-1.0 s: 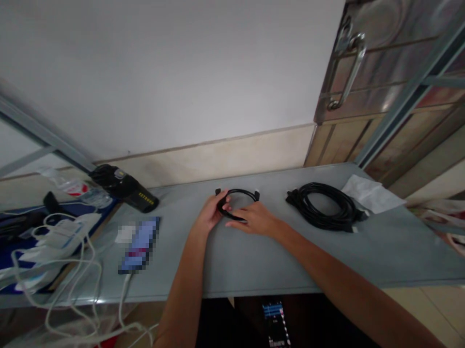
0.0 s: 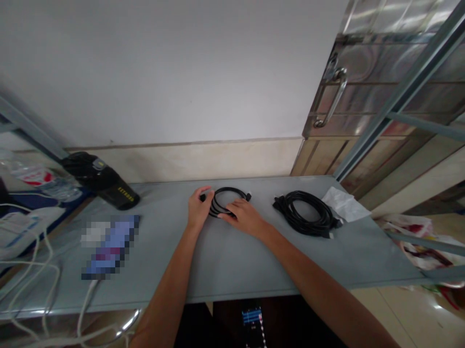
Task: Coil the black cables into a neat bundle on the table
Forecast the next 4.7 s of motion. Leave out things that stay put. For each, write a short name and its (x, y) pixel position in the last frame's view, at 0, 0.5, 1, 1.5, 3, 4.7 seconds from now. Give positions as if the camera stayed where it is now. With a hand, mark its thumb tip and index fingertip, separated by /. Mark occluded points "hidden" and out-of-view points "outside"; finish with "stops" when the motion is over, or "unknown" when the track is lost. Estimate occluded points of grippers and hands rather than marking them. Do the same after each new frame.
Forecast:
black cable: hidden (304, 211) (299, 212) (374, 166) (268, 268) (276, 272)
left hand: (213, 191)/(212, 189) (208, 188)/(208, 186) (203, 188)/(203, 187) (216, 192)/(216, 190) (73, 280)/(97, 268) (142, 282)/(152, 268)
right hand: (218, 217)/(226, 215) (230, 208)/(233, 199) (301, 207)/(305, 215) outside/(406, 159) unknown

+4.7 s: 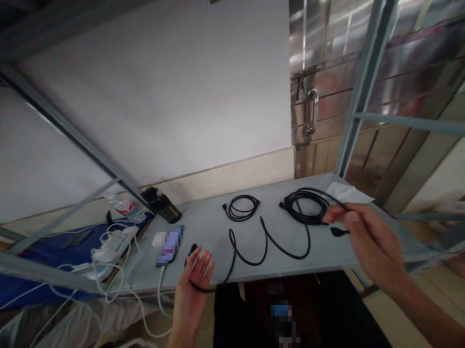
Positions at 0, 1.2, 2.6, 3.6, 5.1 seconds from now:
black cable: (267, 237) (238, 199) (238, 203) stops
black cable: hidden hidden (305, 203) (302, 185) (243, 215)
left hand: (193, 257)/(197, 249) (232, 202)/(231, 202) (246, 213)/(246, 210) (238, 208)/(237, 209) (245, 218)/(248, 215)
right hand: (345, 214)/(331, 208) (252, 210)/(247, 211) (272, 210)/(269, 204) (308, 180)/(312, 189) (262, 180)/(263, 184)

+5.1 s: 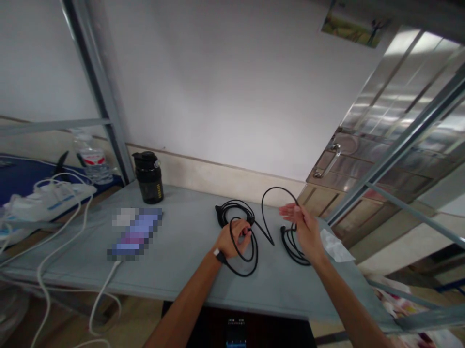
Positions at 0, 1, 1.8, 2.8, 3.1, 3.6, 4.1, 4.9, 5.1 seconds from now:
black cable: (256, 232) (279, 247) (268, 232) (310, 220) (273, 220) (256, 228) (249, 223) (237, 217) (239, 216)
black cable: (294, 246) (294, 246) (294, 246) (294, 246) (294, 246) (294, 246) (294, 246) (301, 239) (300, 243)
left hand: (248, 234)/(253, 232) (248, 233)/(249, 234) (252, 226)/(250, 233) (224, 208)/(229, 208) (231, 211)/(236, 214) (240, 214)/(244, 217) (211, 202)/(218, 202) (235, 214)/(229, 203) (238, 214)/(235, 207)

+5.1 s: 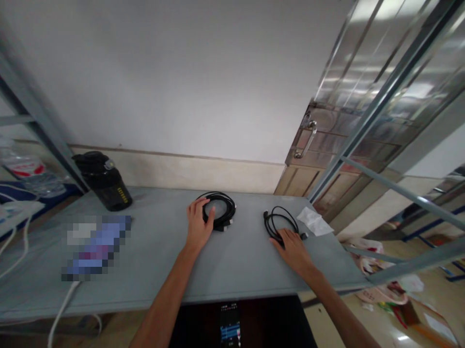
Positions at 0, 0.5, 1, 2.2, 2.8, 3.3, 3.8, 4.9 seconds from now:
black cable: (282, 225) (263, 220) (234, 226) (251, 192) (212, 208) (220, 208) (221, 211) (235, 229)
left hand: (214, 208)/(211, 201) (227, 216)/(226, 223) (224, 215)/(229, 221) (197, 204)/(205, 201) (204, 203)/(211, 205) (207, 205)/(198, 197) (206, 209)/(198, 199) (225, 220)/(223, 209)
right hand: (272, 238)/(276, 236) (252, 227)/(252, 228) (250, 220)/(247, 224) unknown

